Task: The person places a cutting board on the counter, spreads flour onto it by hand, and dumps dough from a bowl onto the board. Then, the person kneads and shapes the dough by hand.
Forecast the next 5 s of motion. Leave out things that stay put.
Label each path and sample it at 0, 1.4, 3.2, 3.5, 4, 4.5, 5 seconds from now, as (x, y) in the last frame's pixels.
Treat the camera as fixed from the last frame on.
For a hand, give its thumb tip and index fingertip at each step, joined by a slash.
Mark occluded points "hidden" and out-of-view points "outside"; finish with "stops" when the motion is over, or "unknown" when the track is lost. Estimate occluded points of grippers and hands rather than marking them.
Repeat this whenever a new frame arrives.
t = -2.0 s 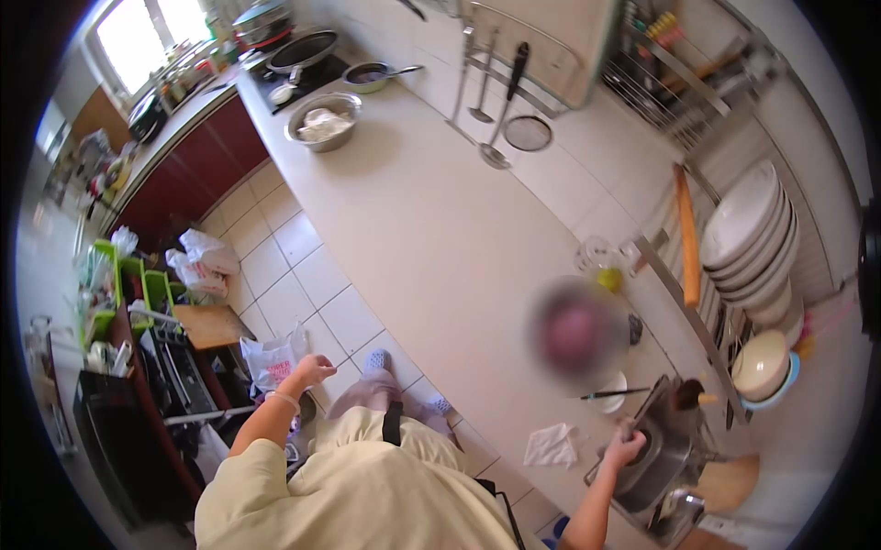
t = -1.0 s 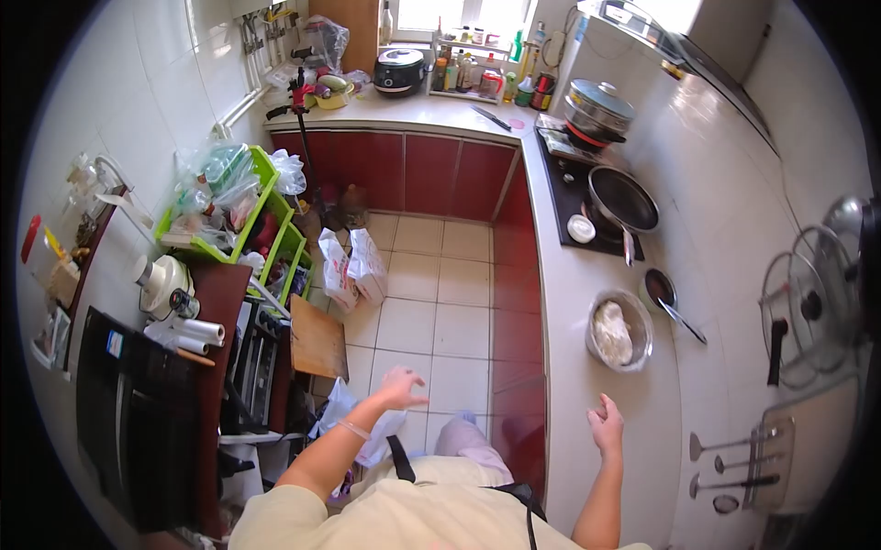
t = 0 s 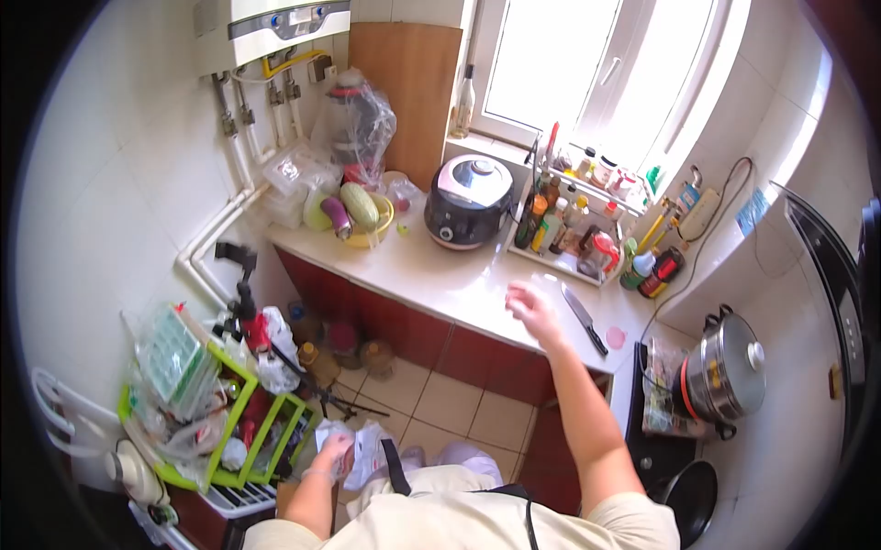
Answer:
large wooden cutting board: (402, 96) (433, 63) (505, 93) outside hidden hidden hidden
left hand: (355, 440)/(348, 437) (363, 36)/(350, 46) outside unknown
right hand: (506, 303)/(507, 291) (456, 83)/(460, 85) (672, 59)/(658, 51) (550, 134)/(507, 121) unknown

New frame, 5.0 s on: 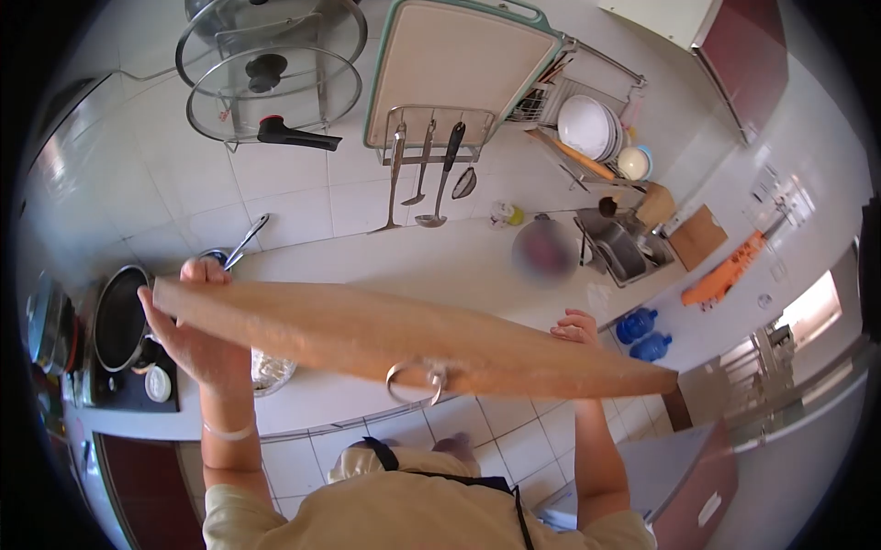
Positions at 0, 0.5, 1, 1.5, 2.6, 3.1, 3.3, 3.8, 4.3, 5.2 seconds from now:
large wooden cutting board: (406, 344) (446, 327) (426, 332) (413, 331) (404, 322) stops
small white flour bowl: (158, 384) (158, 384) (158, 384) (158, 384) (158, 384) (158, 386) (180, 390) (361, 268) (359, 252) (359, 252)
left hand: (146, 289)/(193, 285) (369, 424)/(381, 392) (401, 452)/(395, 437) (378, 450)/(375, 439) (186, 408)/(173, 403) (166, 397)/(166, 399) (187, 403)/(186, 404) (358, 284)/(356, 281) (360, 323)/(358, 311) (363, 373)/(360, 362)
right hand: (551, 343)/(555, 328) (553, 322)/(549, 306) (522, 334)/(512, 324) (514, 329)/(505, 319) (432, 344)/(429, 333) (423, 339)/(424, 331) (416, 335)/(419, 328) (423, 304)/(423, 298) (357, 253)/(358, 248) (401, 323)/(399, 301)

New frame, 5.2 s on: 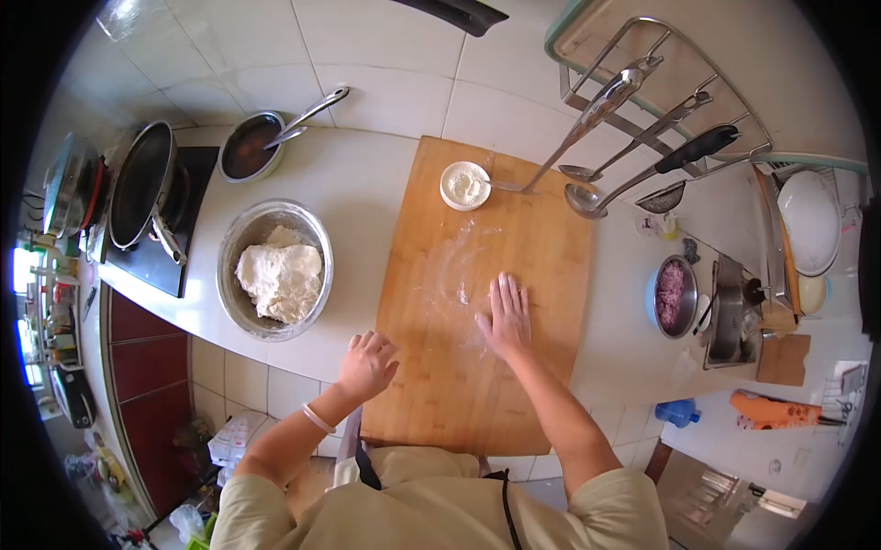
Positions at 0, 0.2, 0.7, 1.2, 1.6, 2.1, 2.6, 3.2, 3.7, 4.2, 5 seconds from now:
lump of white dough: (279, 279) (279, 279) (279, 279) (279, 279) (279, 279) (279, 279) (278, 278) (282, 276) (259, 269) (445, 360) (482, 360)
left hand: (394, 364)/(396, 350) (406, 369)/(409, 355) (427, 308)/(418, 268) (492, 368)/(504, 334) (495, 353)/(499, 320) (477, 365)/(474, 321) (249, 301)/(216, 297) (239, 306)/(216, 289) (230, 270)/(237, 262) (417, 352)/(415, 329) (498, 356)/(487, 317)
right hand: (473, 315)/(486, 284) (459, 200)/(465, 184) (481, 257)/(484, 237) (510, 309)/(528, 283) (497, 358)/(497, 341) (483, 298)/(481, 285) (264, 276)/(287, 246) (278, 273)/(285, 257) (270, 259)/(275, 250) (452, 355)/(456, 340) (515, 339)/(514, 318)

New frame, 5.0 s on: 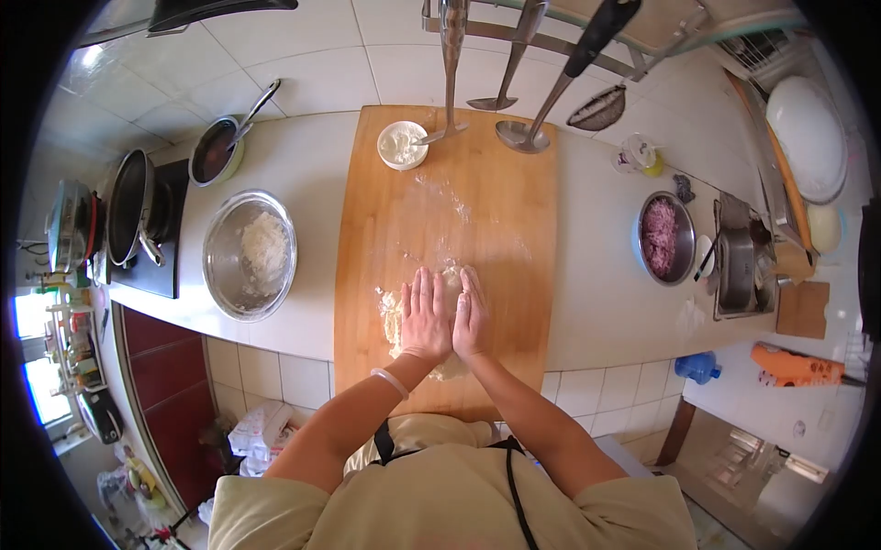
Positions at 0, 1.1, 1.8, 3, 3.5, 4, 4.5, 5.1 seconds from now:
steel mixing bowl: (249, 254) (249, 254) (249, 254) (250, 257) (253, 256) (254, 255) (256, 252) (329, 271)
lump of white dough: (432, 319) (441, 315) (430, 338) (425, 320) (427, 320) (428, 318) (426, 320) (423, 376)
left hand: (452, 315)/(434, 274) (510, 285)/(504, 248) (444, 296)/(423, 251) (268, 291)/(283, 288) (275, 293)/(284, 288) (272, 296)/(281, 290) (270, 296)/(278, 287) (296, 358)/(307, 331)
right hand: (464, 295)/(464, 272) (537, 286)/(538, 270) (427, 343)/(431, 323) (431, 321)/(429, 311) (429, 321)/(441, 323) (425, 316)/(439, 319) (425, 313)/(433, 315) (287, 271)/(268, 234)

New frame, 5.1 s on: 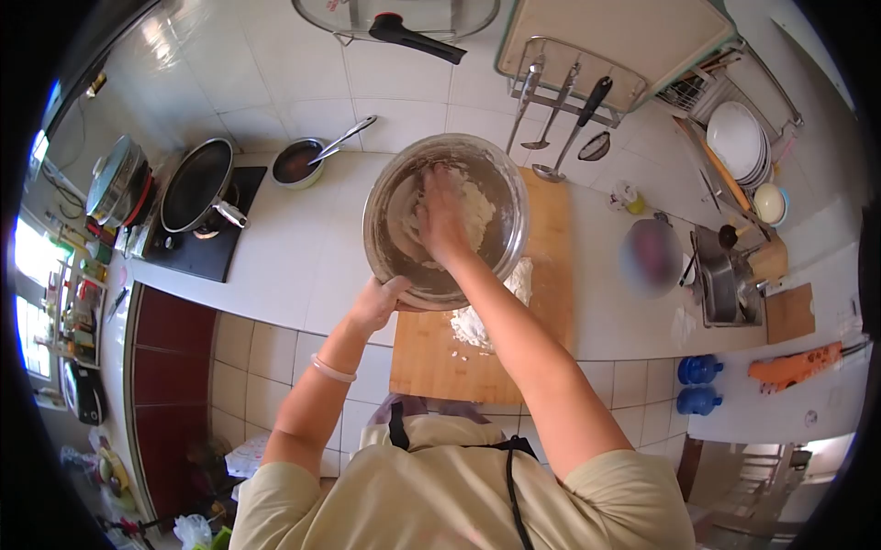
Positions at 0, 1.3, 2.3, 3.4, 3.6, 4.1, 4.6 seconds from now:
steel mixing bowl: (445, 220) (486, 239) (477, 240) (480, 239) (465, 228) (446, 233) (500, 239)
left hand: (407, 280)/(414, 268) (451, 294)/(456, 280) (437, 287)/(441, 272) (429, 274)/(433, 258) (420, 268)/(423, 246) (404, 278)/(403, 262) (433, 283)/(425, 235)
right hand: (421, 211)/(420, 180) (468, 257)/(473, 230) (482, 256)/(482, 227) (461, 276)/(463, 272) (469, 277)/(471, 272) (479, 294)/(482, 289) (453, 282)/(441, 260)

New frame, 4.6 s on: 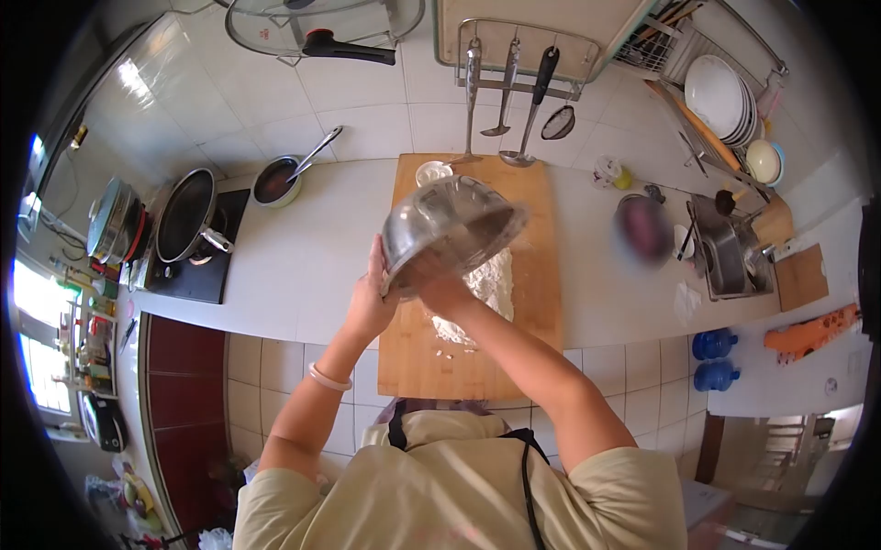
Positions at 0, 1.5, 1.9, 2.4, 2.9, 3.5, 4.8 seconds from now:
steel mixing bowl: (452, 234) (458, 234) (465, 236) (452, 218) (449, 226) (447, 251) (423, 191)
left hand: (393, 285)/(379, 239) (419, 293)/(423, 279) (421, 294)/(422, 272) (423, 288)/(423, 268) (420, 293)/(421, 274) (407, 302)/(412, 287) (403, 270)/(396, 249)
right hand: (417, 282)/(402, 262) (451, 259)/(439, 234) (443, 271)/(425, 249) (440, 254)/(452, 220) (447, 237)/(457, 204) (482, 211)/(483, 199) (443, 249)/(445, 249)

